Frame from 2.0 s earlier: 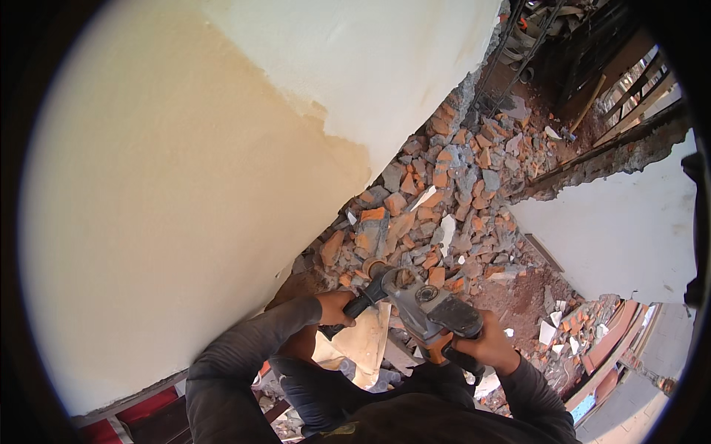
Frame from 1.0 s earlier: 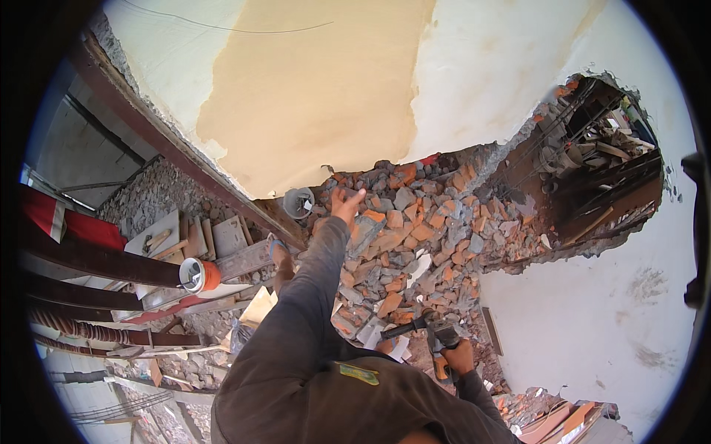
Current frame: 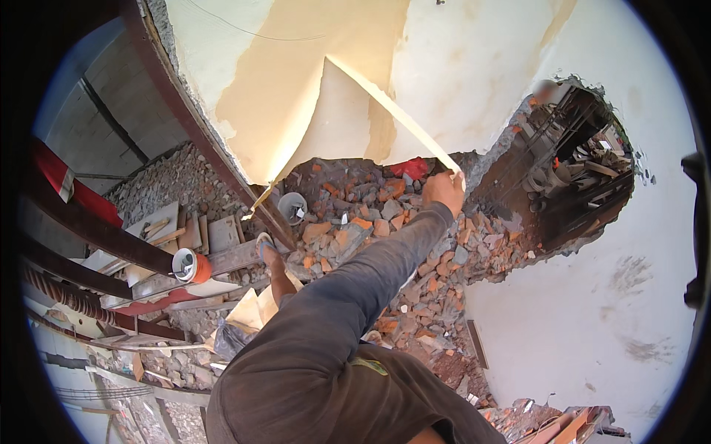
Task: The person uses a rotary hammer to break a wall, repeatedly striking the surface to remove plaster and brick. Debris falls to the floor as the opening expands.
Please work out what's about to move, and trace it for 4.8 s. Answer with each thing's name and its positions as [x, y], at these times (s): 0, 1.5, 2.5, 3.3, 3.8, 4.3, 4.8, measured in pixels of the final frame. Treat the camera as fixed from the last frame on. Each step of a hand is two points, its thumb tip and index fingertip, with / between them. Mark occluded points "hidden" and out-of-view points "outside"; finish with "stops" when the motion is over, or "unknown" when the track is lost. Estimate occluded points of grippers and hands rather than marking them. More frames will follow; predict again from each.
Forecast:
grey and orange rotary hammer: hidden hidden [429, 351] [418, 347] [410, 343] [406, 338] [394, 318]
tan wallpaper sheet: [294, 94] [239, 102] [251, 307] [236, 294] stops
left hand: [462, 174]/[452, 180] [193, 221]/[198, 216] [276, 274]/[276, 273] [258, 208]/[278, 198] [267, 189]/[276, 184] [366, 336]/[357, 321] [380, 329]/[375, 329]
right hand: [439, 391]/[440, 392] [436, 347]/[444, 347] [425, 365]/[437, 363] [425, 374]/[436, 372] [419, 359]/[423, 357] [412, 345]/[419, 341] [399, 342]/[401, 330]

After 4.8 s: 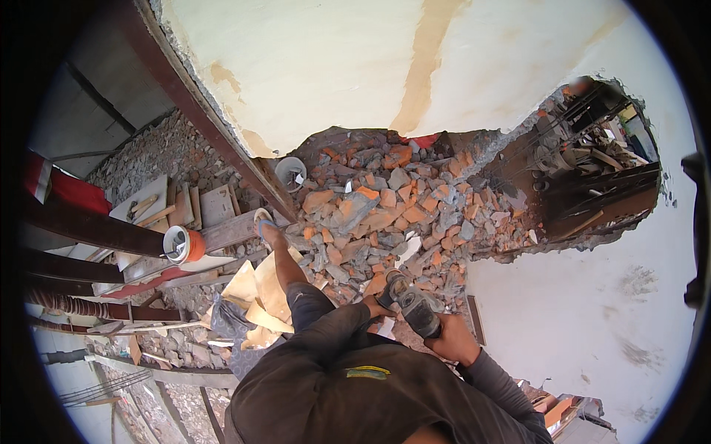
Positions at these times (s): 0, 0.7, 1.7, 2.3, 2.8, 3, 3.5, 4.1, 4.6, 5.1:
grey and orange rotary hammer: [413, 306] [385, 272] [370, 255] [365, 256] [359, 249] [351, 249] [344, 252] [332, 243] [329, 237] [322, 223]
left hand: [394, 314]/[387, 313] [340, 246]/[334, 236] [321, 227]/[320, 228] [313, 227]/[316, 228] [311, 228]/[309, 227] [306, 228]/[303, 228] [303, 221]/[303, 220] [297, 219]/[296, 218] [297, 207]/[295, 204] [291, 200]/[285, 199]
right hand: [426, 339]/[428, 326] [430, 372]/[417, 346] [391, 357]/[396, 338] [391, 346]/[394, 327] [379, 351]/[386, 333] [371, 345]/[377, 327] [356, 342]/[362, 327] [338, 334]/[345, 317] [334, 329]/[338, 308] [322, 312]/[327, 291]

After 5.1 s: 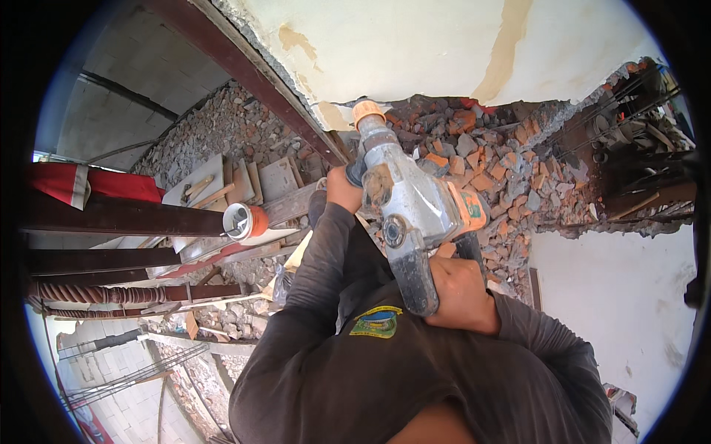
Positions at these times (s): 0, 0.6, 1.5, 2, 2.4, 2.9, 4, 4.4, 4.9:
grey and orange rotary hammer: [413, 200] [406, 194] [420, 207] [465, 263] [451, 247] [468, 232] [448, 213] [446, 199] [433, 174]
left hand: [373, 173]/[364, 173] [362, 172]/[352, 168] [380, 179]/[366, 174] [413, 238]/[399, 235] [392, 232]/[375, 227] [409, 225]/[393, 219] [398, 194]/[382, 187] [387, 192]/[370, 184] [386, 174]/[367, 168]
right hand: [419, 296]/[426, 275] [424, 278]/[425, 243] [432, 278]/[437, 251] [493, 354]/[496, 327] [482, 348]/[481, 318] [501, 337]/[500, 308] [476, 311]/[479, 295] [484, 295]/[488, 275] [470, 258]/[473, 238]

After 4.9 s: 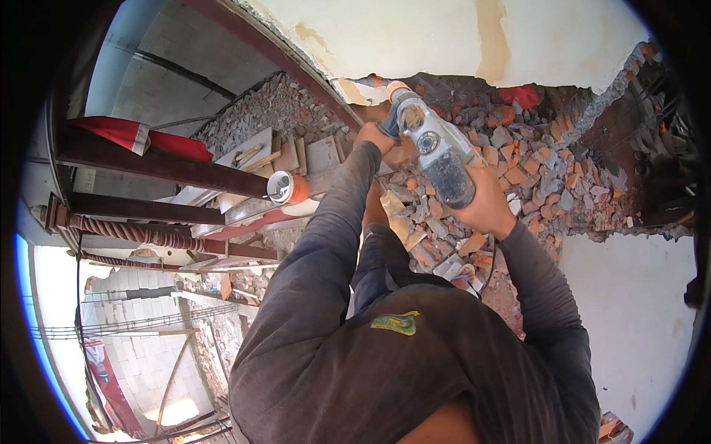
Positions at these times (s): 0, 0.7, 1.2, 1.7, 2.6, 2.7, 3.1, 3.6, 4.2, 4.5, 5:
grey and orange rotary hammer: [431, 138] [478, 192] [442, 191] [429, 157] [495, 295] [497, 297] [487, 283] [511, 271] [538, 206] [549, 203] [552, 185]
left hand: [400, 142]/[386, 137] [442, 187]/[428, 180] [397, 178]/[382, 174] [395, 171]/[387, 171] [455, 285]/[448, 277] [456, 284]/[450, 276] [451, 279]/[444, 274] [474, 255]/[464, 253] [498, 169]/[488, 166] [515, 171]/[509, 166] [512, 160]/[508, 161]
right hand: [445, 201]/[451, 185] [503, 274]/[507, 250] [468, 292]/[472, 264] [454, 224]/[460, 196] [502, 316]/[503, 313] [506, 319]/[505, 316] [492, 319]/[495, 310] [510, 322]/[517, 310] [519, 300]/[536, 273] [526, 288]/[546, 263] [545, 260]/[560, 244]

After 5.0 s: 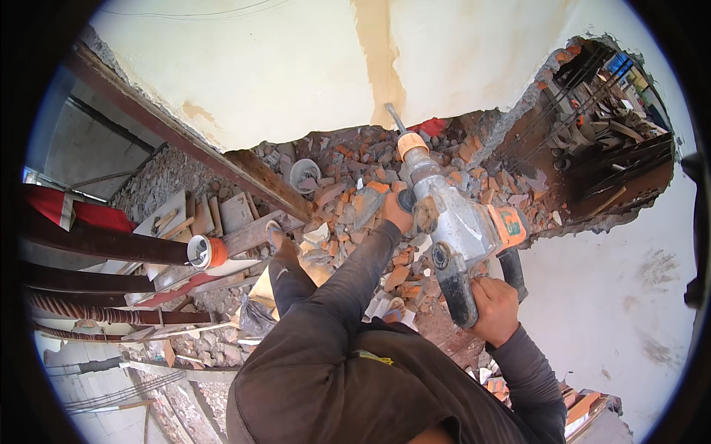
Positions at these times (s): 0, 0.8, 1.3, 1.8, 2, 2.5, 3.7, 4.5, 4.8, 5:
grey and orange rotary hammer: [458, 224] [459, 220] [465, 218] [467, 221] [469, 216] [470, 214] [467, 207] stops
left hand: [416, 202]/[413, 203] [426, 209]/[421, 203] [428, 204]/[427, 200] [431, 208]/[426, 199] [431, 211]/[428, 202] [434, 202]/[428, 195] [427, 199]/[420, 197] stops
right hand: [457, 304]/[469, 288] [469, 304]/[480, 282] [475, 296]/[486, 281] [476, 297]/[487, 280] [481, 297]/[490, 279] [480, 293]/[489, 275] [476, 290]/[485, 272] [487, 286]/[493, 264] [485, 287]/[492, 264] [479, 291]/[486, 270]

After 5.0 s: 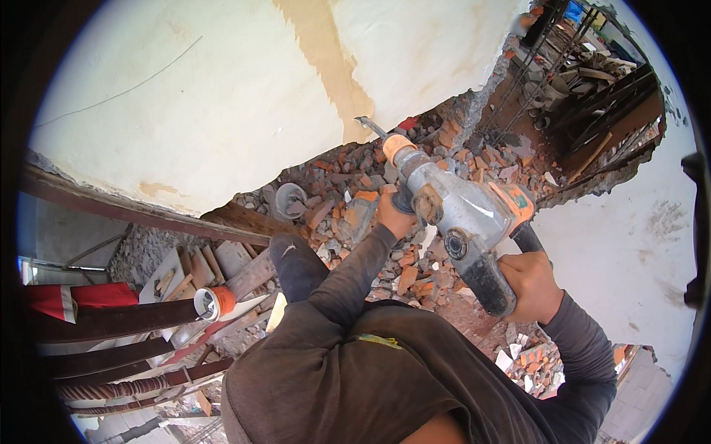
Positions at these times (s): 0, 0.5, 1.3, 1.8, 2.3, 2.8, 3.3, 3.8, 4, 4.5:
grey and orange rotary hammer: [461, 211] [464, 211] [468, 206] [458, 216] [464, 209] [457, 211] [454, 214] [456, 210] [454, 208] [445, 197]
right hand: [497, 302]/[500, 280] [500, 296]/[502, 272] [508, 308]/[515, 275] [481, 318]/[495, 290] [495, 317]/[501, 275] [480, 327]/[491, 291] [473, 318]/[478, 283] [479, 311]/[484, 276] [479, 313]/[483, 275] [479, 302]/[488, 270]

